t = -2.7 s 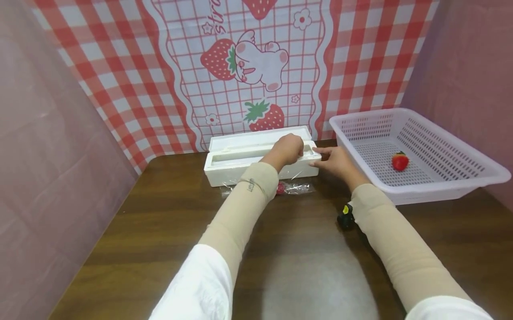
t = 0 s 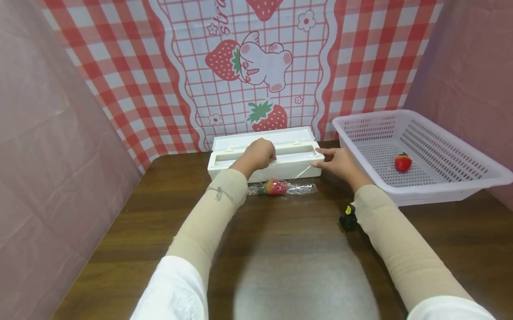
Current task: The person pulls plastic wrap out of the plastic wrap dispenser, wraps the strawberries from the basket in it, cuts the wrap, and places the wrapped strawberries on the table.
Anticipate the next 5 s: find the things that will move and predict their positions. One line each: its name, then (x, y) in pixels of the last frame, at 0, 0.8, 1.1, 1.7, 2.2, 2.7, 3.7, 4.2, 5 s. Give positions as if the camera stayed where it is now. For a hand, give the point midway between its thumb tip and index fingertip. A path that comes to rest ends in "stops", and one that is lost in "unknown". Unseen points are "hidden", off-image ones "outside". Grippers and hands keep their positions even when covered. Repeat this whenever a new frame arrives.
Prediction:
left hand: (276, 159) (270, 160) (269, 160) (263, 160) (258, 161) (253, 162) (245, 163) (243, 163) (241, 164)

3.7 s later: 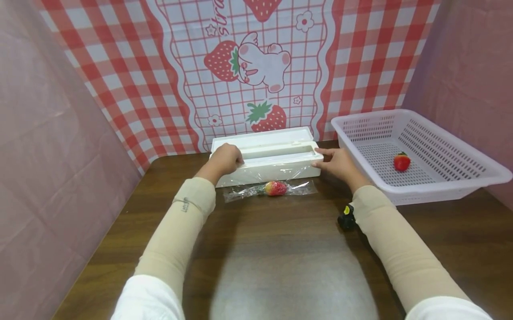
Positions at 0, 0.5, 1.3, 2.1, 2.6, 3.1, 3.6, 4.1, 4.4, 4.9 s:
left hand: (245, 163) (242, 164) (240, 165) (236, 165) (227, 166) (224, 167) (220, 167) (223, 166) (235, 172) (245, 189)
right hand: (318, 156) (318, 156) (318, 156) (318, 156) (319, 157) (318, 156) (318, 156) (318, 156) (318, 156) (323, 165)

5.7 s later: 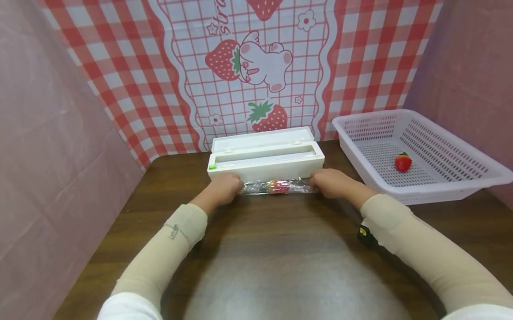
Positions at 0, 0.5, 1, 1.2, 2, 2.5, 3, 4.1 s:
red and yellow strawberry: (278, 187) (279, 184) (280, 184) (280, 185) (283, 184) (291, 176) (295, 163) (293, 167)
clear plastic wrap sheet: (277, 187) (274, 185) (280, 184) (283, 184) (287, 183) (292, 176) (296, 162) (295, 166)
left hand: (240, 191) (239, 192) (267, 183) (281, 184) (285, 186) (296, 177) (301, 163) (302, 167)
right hand: (321, 190) (322, 186) (322, 180) (322, 181) (318, 181) (308, 174) (309, 159) (304, 162)

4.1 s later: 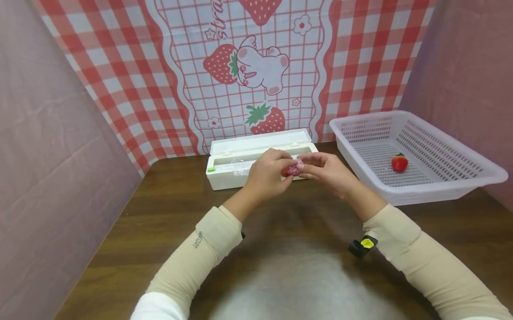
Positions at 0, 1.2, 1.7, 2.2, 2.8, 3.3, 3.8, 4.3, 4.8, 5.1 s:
left hand: (300, 168) (282, 154) (290, 156) (293, 158) (293, 164) (287, 160) (288, 160) (294, 166) (299, 177) (297, 176)
right hand: (302, 164) (312, 160) (310, 160) (310, 159) (308, 163) (310, 163) (311, 163) (309, 165) (303, 169) (301, 170)

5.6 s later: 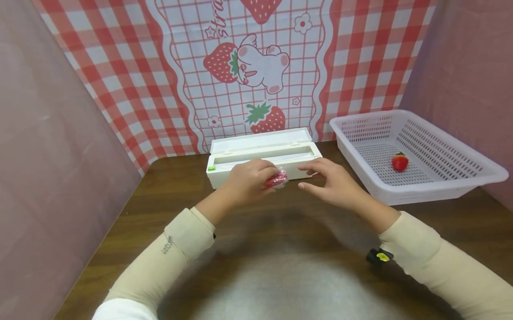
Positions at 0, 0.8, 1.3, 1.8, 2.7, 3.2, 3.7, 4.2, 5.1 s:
red and yellow strawberry: (276, 180) (229, 189) (207, 195) (192, 199) (182, 198) (181, 206) hidden hidden hidden
clear plastic wrap sheet: (277, 179) (230, 189) (208, 195) (194, 199) (184, 198) (177, 209) hidden hidden hidden
left hand: (282, 180) (238, 190) (215, 196) (201, 202) (192, 200) (199, 186) (223, 162) (228, 159) (230, 157)
right hand: (303, 177) (309, 185) (310, 186) (310, 187) (311, 189) (311, 175) (315, 149) (307, 151) (309, 145)

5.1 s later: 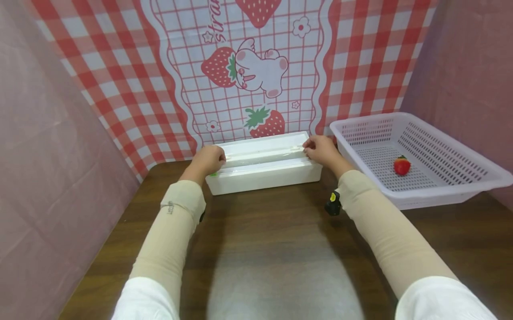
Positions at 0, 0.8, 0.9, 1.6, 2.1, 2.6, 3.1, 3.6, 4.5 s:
clear plastic wrap sheet: (265, 157) (263, 156) (263, 156) (263, 153) (263, 151) (263, 149) (262, 147) (263, 143) (264, 136)
left hand: (229, 162) (225, 158) (225, 157) (224, 150) (221, 147) (218, 143) (218, 137) (218, 129) (215, 116)
right hand: (309, 149) (308, 147) (308, 146) (310, 139) (312, 135) (313, 131) (313, 126) (314, 119) (316, 106)

